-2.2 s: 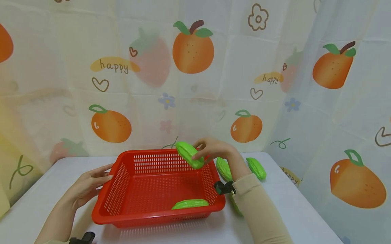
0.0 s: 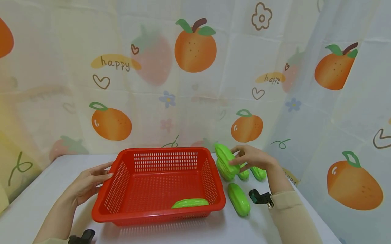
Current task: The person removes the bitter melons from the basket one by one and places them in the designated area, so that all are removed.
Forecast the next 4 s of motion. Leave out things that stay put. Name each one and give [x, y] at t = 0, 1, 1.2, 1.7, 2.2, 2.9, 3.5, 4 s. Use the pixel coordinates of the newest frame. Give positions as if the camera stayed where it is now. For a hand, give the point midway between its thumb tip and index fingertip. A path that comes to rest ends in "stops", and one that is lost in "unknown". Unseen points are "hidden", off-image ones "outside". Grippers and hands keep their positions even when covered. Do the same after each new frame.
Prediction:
green bitter melon: [227, 159] [243, 169] [246, 172] [253, 179] [255, 187] [258, 194] [259, 197] [259, 197]
right hand: [225, 158] [240, 167] [244, 168] [250, 176] [252, 184] [255, 191] stops

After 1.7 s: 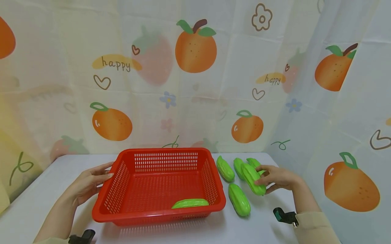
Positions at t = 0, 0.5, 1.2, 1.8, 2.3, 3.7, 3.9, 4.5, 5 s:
green bitter melon: [253, 180] [255, 187] [258, 194] stops
right hand: [250, 177] [252, 184] [255, 192] [256, 194] [256, 194] [257, 191] [258, 189] [254, 177] [246, 169]

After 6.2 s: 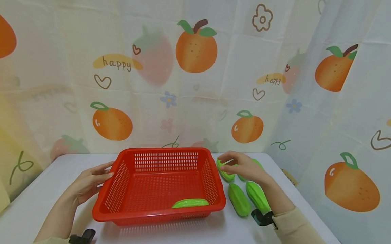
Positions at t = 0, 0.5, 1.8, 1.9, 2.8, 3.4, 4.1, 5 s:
green bitter melon: [191, 203] [191, 203] [191, 203] [191, 203] [191, 203] [189, 204] [186, 200] [183, 192]
right hand: [215, 165] [201, 170] [181, 189] [180, 191] [182, 202] [183, 204] [181, 199] [178, 188]

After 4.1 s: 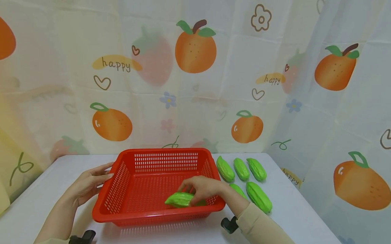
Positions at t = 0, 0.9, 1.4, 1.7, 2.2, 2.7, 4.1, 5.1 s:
green bitter melon: [186, 200] [183, 192] [184, 186] [187, 183] [192, 177] [201, 170] [231, 163] [261, 172]
right hand: [181, 199] [177, 189] [178, 182] [181, 177] [187, 171] [195, 165] [225, 157] [257, 166]

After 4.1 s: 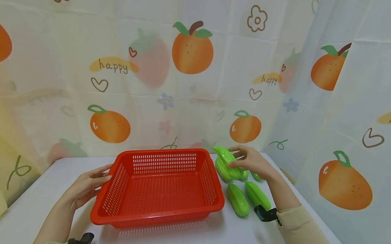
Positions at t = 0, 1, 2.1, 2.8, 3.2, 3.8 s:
green bitter melon: [229, 163] [260, 171] [272, 187] [275, 195] stops
right hand: [224, 157] [255, 166] [266, 180] [270, 188] stops

